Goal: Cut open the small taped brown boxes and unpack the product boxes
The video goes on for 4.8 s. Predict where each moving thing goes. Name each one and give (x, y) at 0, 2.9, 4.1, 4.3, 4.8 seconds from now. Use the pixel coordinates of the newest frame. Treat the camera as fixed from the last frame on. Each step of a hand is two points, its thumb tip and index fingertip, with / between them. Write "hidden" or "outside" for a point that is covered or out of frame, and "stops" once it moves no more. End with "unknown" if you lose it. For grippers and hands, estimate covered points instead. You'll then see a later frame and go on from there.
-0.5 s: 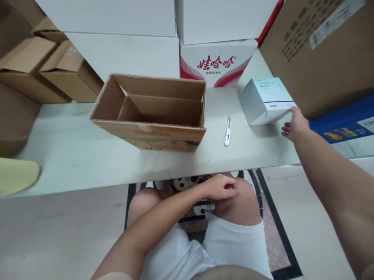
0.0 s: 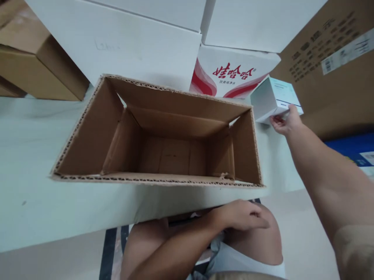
open brown carton with green print: (164, 134) hidden (147, 122) stops
small taped brown box: (40, 58) (40, 58) (19, 59) (31, 57) (110, 129)
left hand: (269, 229)/(254, 225) (257, 209)/(238, 204) (173, 160)/(160, 173) (174, 158)/(163, 171) (184, 162)/(171, 175)

